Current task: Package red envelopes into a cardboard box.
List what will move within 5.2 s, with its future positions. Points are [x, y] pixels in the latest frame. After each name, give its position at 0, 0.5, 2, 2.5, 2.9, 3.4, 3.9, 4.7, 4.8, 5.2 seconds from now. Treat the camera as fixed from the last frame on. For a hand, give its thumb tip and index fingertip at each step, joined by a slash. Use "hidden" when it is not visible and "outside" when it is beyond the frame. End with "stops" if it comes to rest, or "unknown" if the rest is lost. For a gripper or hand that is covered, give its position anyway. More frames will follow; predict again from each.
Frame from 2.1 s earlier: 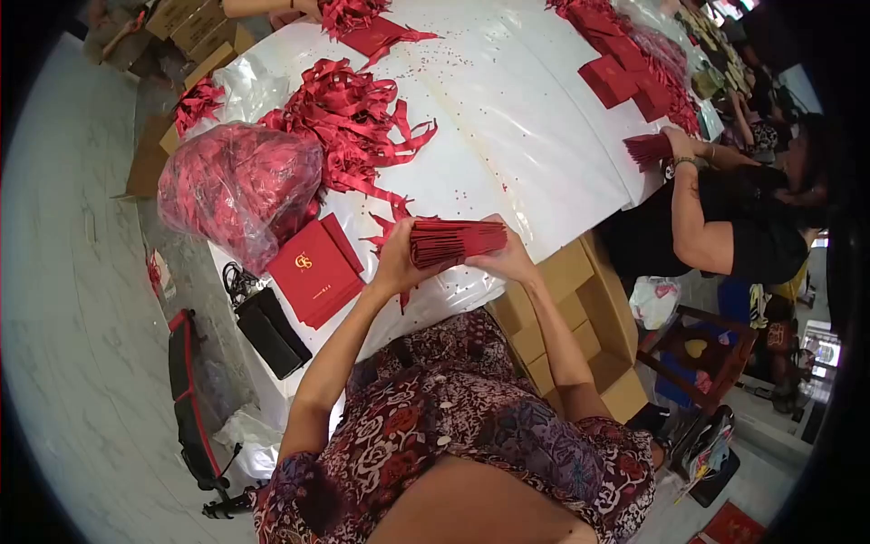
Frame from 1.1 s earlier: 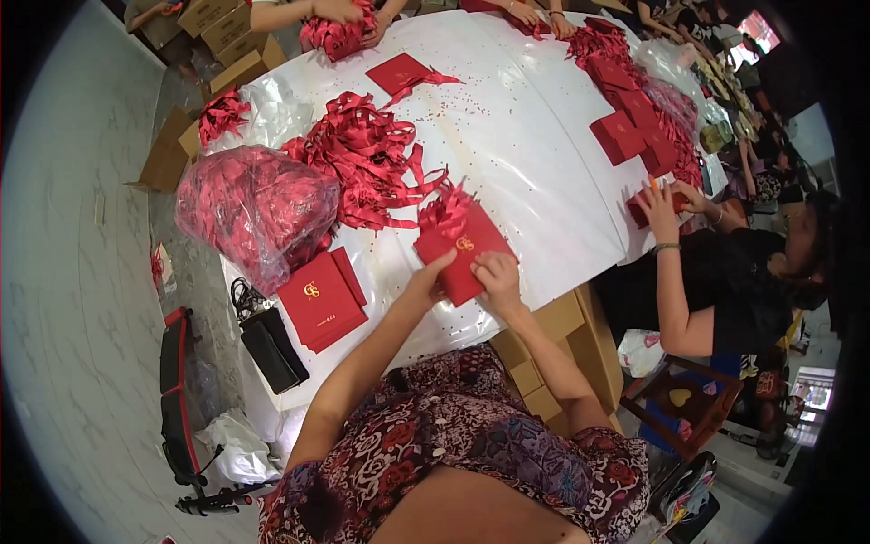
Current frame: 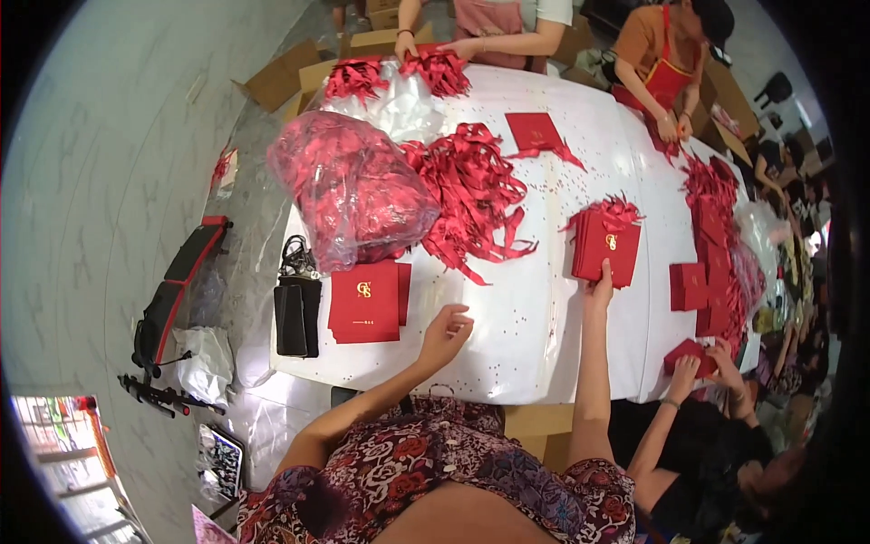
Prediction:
stack of red envelopes with ribbons: [606, 245] [594, 242] [588, 241] [588, 241] [588, 241] [588, 241] [588, 241] hidden hidden hidden
taped closed cardboard box: hidden hidden hidden [346, 267] [346, 267] [346, 267] [346, 267] [394, 268] [401, 268] [402, 266]
thin clear plastic bag with red sheets: hidden hidden [272, 302] [272, 344] [273, 339] [295, 343] [315, 343] [308, 385] stops
left hand: [470, 327]/[465, 310] [464, 343]/[460, 328] [267, 301]/[269, 293] [277, 318]/[280, 307] [279, 344]/[286, 337] [255, 362]/[257, 349] [257, 327]/[263, 315] [301, 294]/[309, 290] [307, 291]/[314, 287] [321, 285]/[330, 279]
right hand: [605, 259]/[605, 257] [594, 251]/[594, 255] [341, 322]/[342, 298] [344, 318]/[349, 299] [250, 334]/[243, 309] [296, 314]/[309, 284] [307, 329]/[318, 325] [375, 294]/[385, 293] [380, 290]/[392, 290] [384, 281]/[393, 279]

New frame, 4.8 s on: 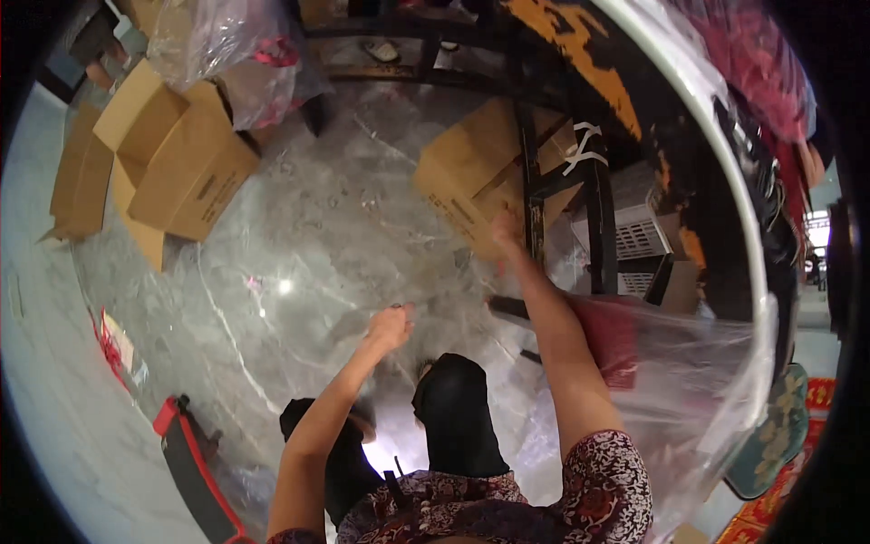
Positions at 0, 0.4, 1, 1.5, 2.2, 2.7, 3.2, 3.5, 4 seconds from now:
taped closed cardboard box: [487, 173] [476, 176] [487, 173] [486, 173] [482, 181] [439, 222] [386, 261] [385, 282] [386, 281]
left hand: [409, 330]/[409, 312] [407, 302]/[408, 283] [419, 240]/[424, 222] [459, 199]/[468, 181] [456, 206]/[461, 187] [370, 261]/[380, 240] [313, 308]/[324, 288] [318, 333]/[320, 317] [384, 310]/[358, 296]
right hand: [488, 223]/[499, 209] [476, 212]/[482, 199] [490, 217]/[497, 206] [501, 222]/[512, 211] [484, 243]/[499, 228] [407, 305]/[422, 287] [385, 302]/[384, 289] [396, 285]/[400, 271] [390, 282]/[402, 271]

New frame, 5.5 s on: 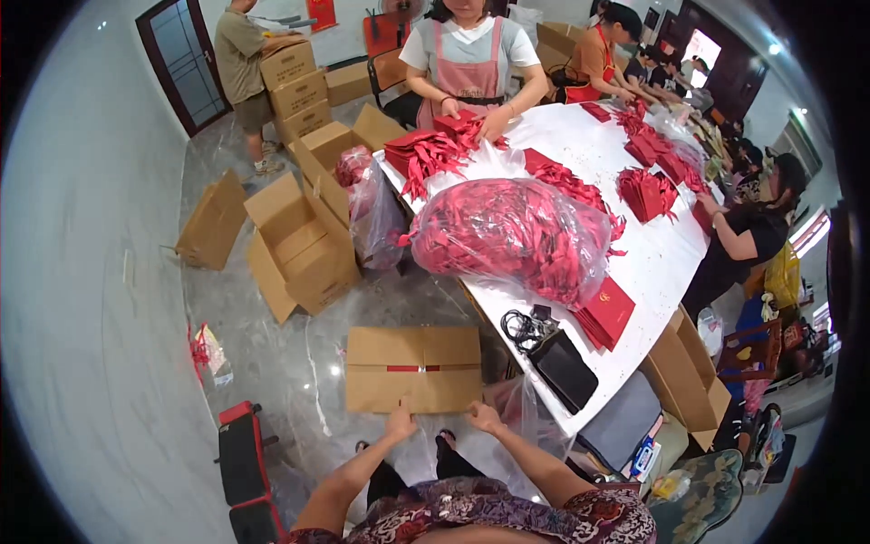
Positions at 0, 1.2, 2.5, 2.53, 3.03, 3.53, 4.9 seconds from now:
left hand: [414, 419]/[407, 394] [449, 415]/[448, 410] [503, 364]/[501, 353] [503, 367]/[501, 355] [501, 383]/[497, 374] [510, 386]/[507, 379] [551, 384]/[529, 372]
right hand: [462, 413]/[468, 408] [472, 410]/[484, 419] [581, 335]/[591, 315] [581, 335]/[591, 316] [605, 228]/[609, 210] [622, 302]/[626, 292] [603, 323]/[592, 331]

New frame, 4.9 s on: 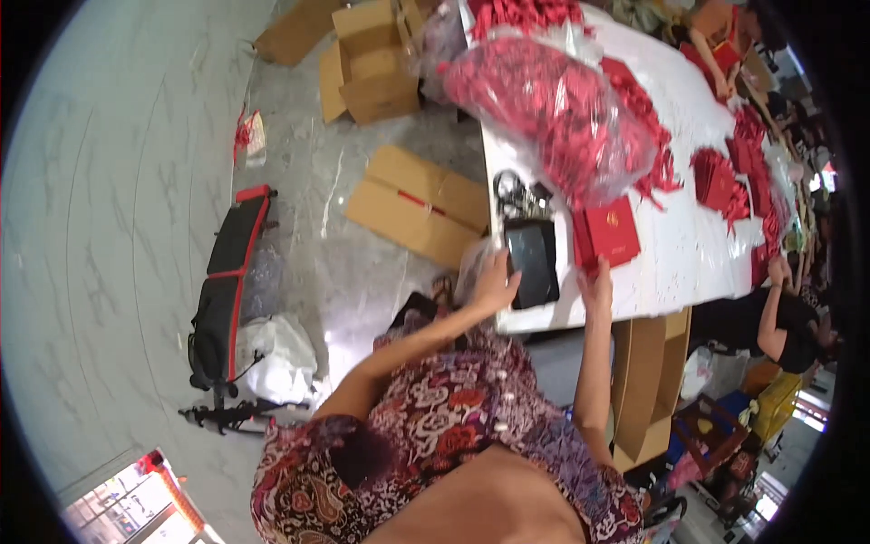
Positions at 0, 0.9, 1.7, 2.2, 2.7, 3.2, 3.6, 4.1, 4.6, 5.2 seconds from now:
clear plastic bag of red ribbons: [551, 116] [551, 116] [551, 116] [551, 116] [547, 123] [530, 122] [537, 119] [573, 114] [624, 118] [624, 118]
stack of flat red envelopes with gold logo: [605, 233] [589, 230] [581, 234] [571, 236] [673, 212] stops
left hand: [517, 275]/[504, 250] [500, 269]/[492, 248] [566, 255]/[551, 227] [570, 254]/[544, 221] [561, 193]/[556, 179] [557, 159]/[557, 144] [589, 162]/[584, 143] [617, 209]/[609, 171] [470, 315]/[471, 296] [504, 326]/[503, 312]
right hand: [602, 256]/[590, 258] [581, 261]/[572, 259] [616, 248]/[617, 248] [598, 251]/[605, 242] [625, 175]/[628, 166] [628, 151]/[629, 148] [604, 237]/[607, 227] [628, 232]/[631, 222] [542, 299]/[540, 294] [523, 311]/[518, 294]

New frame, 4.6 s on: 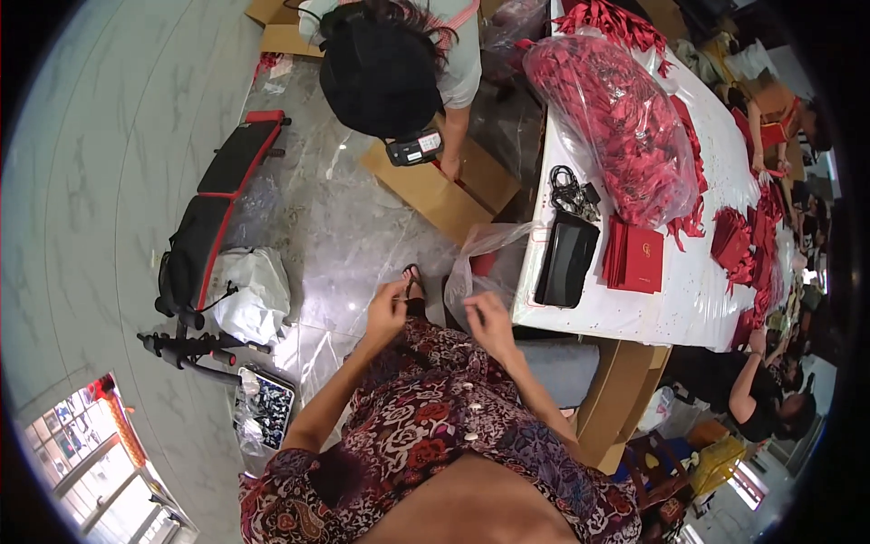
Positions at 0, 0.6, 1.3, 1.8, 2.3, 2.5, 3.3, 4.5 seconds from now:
left hand: [401, 301]/[406, 283] [436, 322]/[439, 308] [390, 322]/[394, 310] [420, 323]/[426, 313] [407, 307]/[410, 299] [399, 283]/[402, 274] [251, 135]/[229, 123] [519, 207]/[517, 186]
right hand: [475, 308]/[474, 302] [458, 313]/[459, 294] [468, 319]/[480, 308] [462, 332]/[470, 321] [458, 311]/[463, 299] [473, 281]/[477, 269] [439, 193]/[441, 197] [638, 327]/[649, 323]

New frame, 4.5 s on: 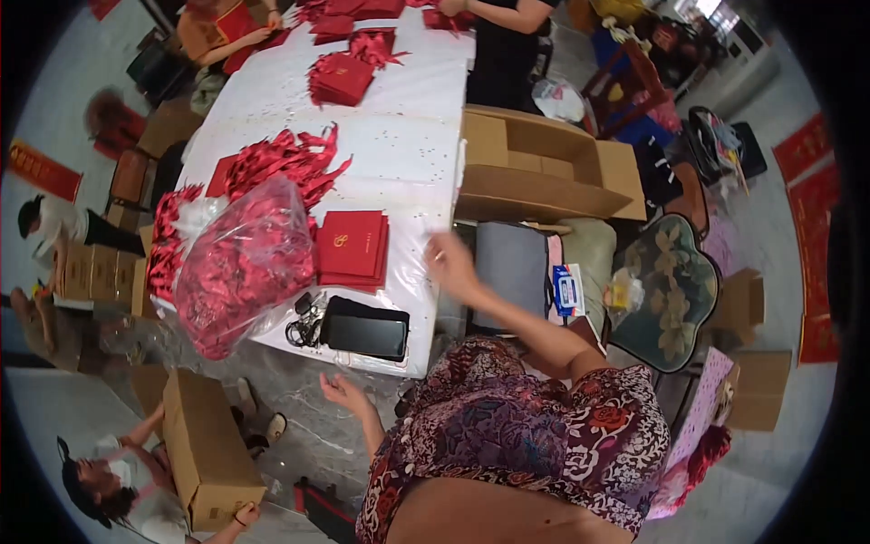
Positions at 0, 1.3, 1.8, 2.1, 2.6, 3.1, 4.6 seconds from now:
open cardboard box: [544, 166] [548, 161] [560, 150] [573, 142] [642, 148] [642, 166] [588, 149]
left hand: [337, 375]/[322, 373] [443, 323]/[418, 291] [444, 320]/[420, 288] [441, 320]/[418, 288] [437, 317]/[414, 289] [590, 188]/[588, 181] [491, 99]/[500, 95]
right hand: [436, 255]/[431, 240] [551, 170]/[545, 183] [574, 157]/[566, 159] [589, 121]/[582, 122] [669, 144]/[661, 142] [698, 202]/[690, 191] [643, 193]/[638, 187]

